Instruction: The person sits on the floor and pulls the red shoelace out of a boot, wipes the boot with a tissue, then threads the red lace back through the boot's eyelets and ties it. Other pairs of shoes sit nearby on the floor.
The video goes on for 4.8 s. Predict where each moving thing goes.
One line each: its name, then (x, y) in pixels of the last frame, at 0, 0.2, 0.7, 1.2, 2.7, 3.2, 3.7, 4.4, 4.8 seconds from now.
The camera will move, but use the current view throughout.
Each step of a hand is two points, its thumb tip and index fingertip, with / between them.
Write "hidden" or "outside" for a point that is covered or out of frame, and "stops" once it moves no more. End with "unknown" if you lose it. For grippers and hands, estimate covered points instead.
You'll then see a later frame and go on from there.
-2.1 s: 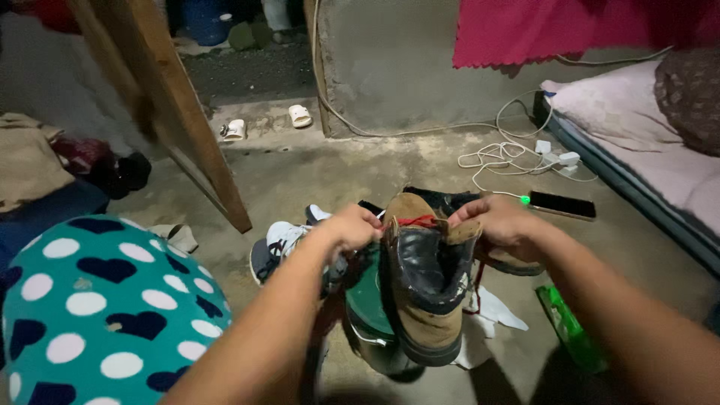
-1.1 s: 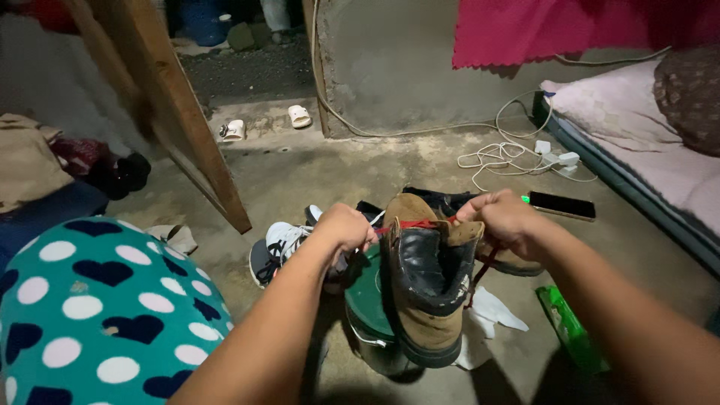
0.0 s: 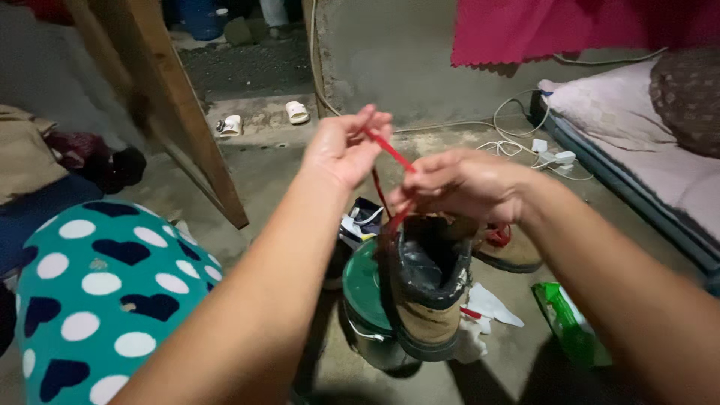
red shoelace: (394, 155) (432, 148) (424, 173) (428, 190) hidden (423, 219) (476, 253) (418, 219) (417, 220)
left hand: (364, 116)/(373, 108) (353, 156)/(355, 153) (380, 169)/(380, 181) (423, 187)/(422, 193) (428, 220)/(412, 205) (395, 211)/(374, 192) (383, 215)/(360, 197) (382, 217)/(390, 218) (396, 211)/(395, 218)
right hand: (413, 177)/(408, 188) (443, 145)/(437, 162) (471, 171)/(469, 191) (441, 186)/(457, 203) (468, 211)/(464, 223) (472, 239)/(475, 244) (520, 277)/(518, 283) (447, 225)/(445, 228) (447, 235)/(442, 240)

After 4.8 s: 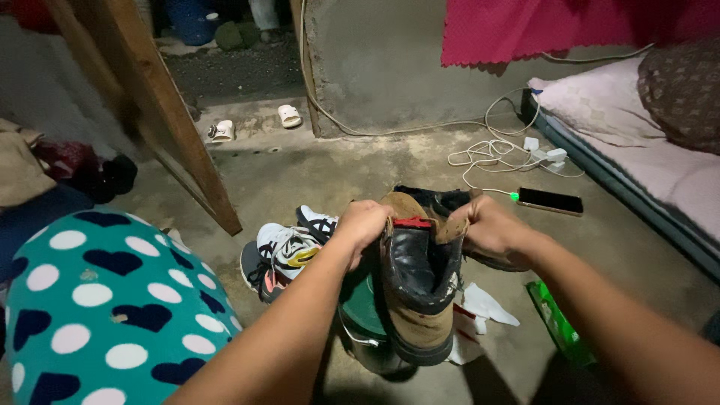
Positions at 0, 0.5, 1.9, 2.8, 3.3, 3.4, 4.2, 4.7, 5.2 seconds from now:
red shoelace: (413, 223) (412, 224) (431, 178) (455, 206) (410, 191) (404, 216) (400, 221) (390, 217) (387, 226)
left hand: (392, 214)/(391, 221) (390, 215)/(390, 226) (416, 149)/(429, 150) (397, 180)/(385, 192) (399, 190)/(366, 205) (402, 214)/(386, 226) (374, 220)/(371, 226) (368, 222)/(370, 226) (370, 225)/(372, 228)
right hand: (443, 237)/(438, 242) (460, 245)/(456, 241) (445, 197)/(435, 196) (492, 187)/(491, 186) (410, 184)/(411, 196) (407, 199)/(411, 210) (419, 216)/(415, 217) (402, 218)/(392, 212) (396, 225)/(396, 227)

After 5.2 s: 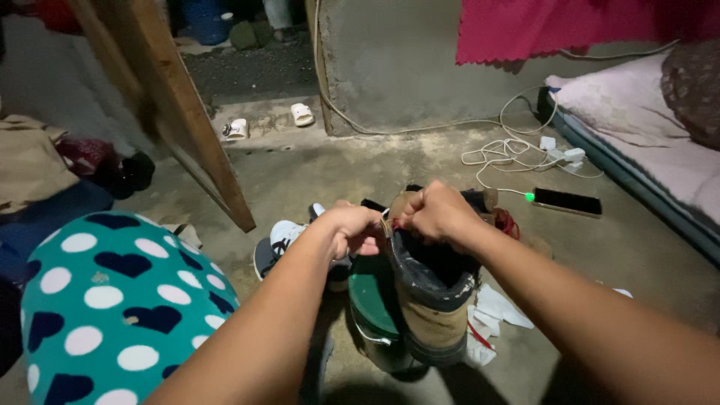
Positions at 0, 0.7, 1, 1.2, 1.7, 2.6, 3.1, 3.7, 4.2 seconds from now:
red shoelace: (397, 224) (388, 231) (384, 233) (384, 233) (380, 229) (417, 222) (415, 225) (417, 224) (422, 222)
left hand: (381, 223)/(382, 225) (387, 222)/(386, 227) (383, 224)/(386, 226) (388, 221)/(391, 226) (320, 228)/(318, 233) (379, 242)/(374, 240) (338, 241)/(344, 251) (378, 230)/(371, 228) (383, 222)/(382, 229)
right hand: (406, 223)/(406, 226) (403, 222)/(404, 223) (407, 223)/(404, 226) (407, 223)/(402, 226) (434, 193)/(427, 183) (456, 240)/(449, 234) (484, 233)/(465, 238) (463, 230)/(455, 237) (452, 224)/(449, 221)

